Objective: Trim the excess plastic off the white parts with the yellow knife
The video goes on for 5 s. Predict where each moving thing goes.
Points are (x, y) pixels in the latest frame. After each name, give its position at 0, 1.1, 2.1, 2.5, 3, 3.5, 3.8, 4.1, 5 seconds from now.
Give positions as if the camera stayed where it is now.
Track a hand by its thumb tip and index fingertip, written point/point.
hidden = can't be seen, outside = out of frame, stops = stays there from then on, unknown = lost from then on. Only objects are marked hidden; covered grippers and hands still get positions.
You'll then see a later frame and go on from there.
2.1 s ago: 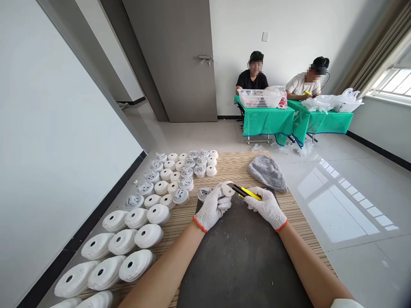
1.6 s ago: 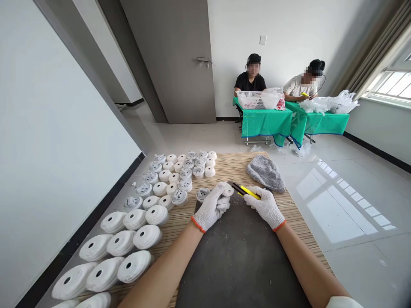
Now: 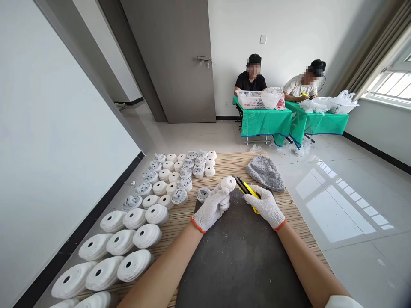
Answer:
left hand: (231, 192)/(228, 188) (223, 180)/(226, 186) (224, 180)/(223, 188) (226, 184)/(220, 186) (226, 183)/(220, 184) (226, 183)/(221, 185) (226, 184)/(220, 185) (219, 177)/(224, 182) (220, 178)/(226, 180)
right hand: (244, 195)/(243, 191) (244, 199)/(242, 197) (246, 197)/(243, 199) (249, 192)/(249, 190) (250, 193)/(250, 190) (249, 193)/(249, 191) (249, 192)/(249, 191) (247, 196)/(246, 192) (243, 198)/(243, 193)

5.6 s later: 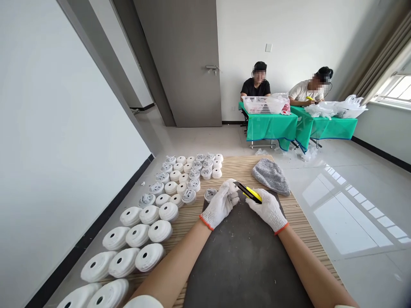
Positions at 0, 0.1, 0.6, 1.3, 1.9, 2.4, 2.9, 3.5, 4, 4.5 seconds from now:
yellow and black utility knives: (249, 192) (250, 190) (257, 182) (252, 193) (255, 199) (258, 206) (257, 204) (252, 210) (252, 205) (256, 204)
small round white plastic part: (232, 187) (233, 185) (235, 187) (232, 189) (236, 193) (237, 194) (238, 196) (238, 199) (237, 197) hidden
left hand: (229, 181)/(231, 185) (230, 181)/(232, 184) (236, 187)/(232, 179) (241, 192)/(234, 177) (244, 198)/(239, 185) unknown
right hand: (248, 198)/(248, 194) (248, 196)/(248, 194) (255, 189)/(255, 192) (251, 198)/(253, 198) (253, 203)/(262, 210) (254, 209)/(257, 203) (256, 209)/(257, 198) (251, 214)/(252, 204) (251, 210)/(253, 198) (256, 211)/(255, 197)

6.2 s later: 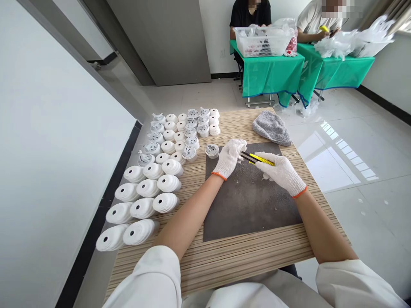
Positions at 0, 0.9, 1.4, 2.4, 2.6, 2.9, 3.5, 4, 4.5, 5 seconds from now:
right hand: (257, 164)/(253, 155) (259, 162)/(255, 159) (258, 161)/(256, 155) (261, 163)/(256, 152) (259, 162)/(256, 154) (263, 158)/(262, 149) (260, 160)/(260, 150) (259, 165)/(257, 155) (261, 162)/(258, 151) (261, 159)/(260, 150)

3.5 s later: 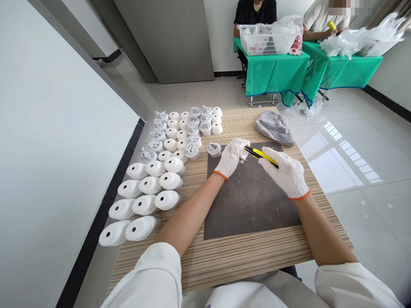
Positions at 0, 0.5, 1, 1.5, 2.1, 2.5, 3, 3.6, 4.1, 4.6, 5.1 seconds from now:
yellow and black utility knives: (262, 157) (261, 161) (261, 159) (262, 156) (264, 157) (260, 165) (261, 160) (261, 156) stops
right hand: (263, 160)/(263, 149) (262, 164)/(259, 154) (263, 162)/(261, 151) (263, 159)/(263, 150) (265, 160)/(264, 150) (260, 164)/(256, 165) (261, 162)/(258, 154) (261, 161)/(261, 148) (262, 161)/(261, 148) (264, 160)/(264, 148) (265, 159)/(265, 149)

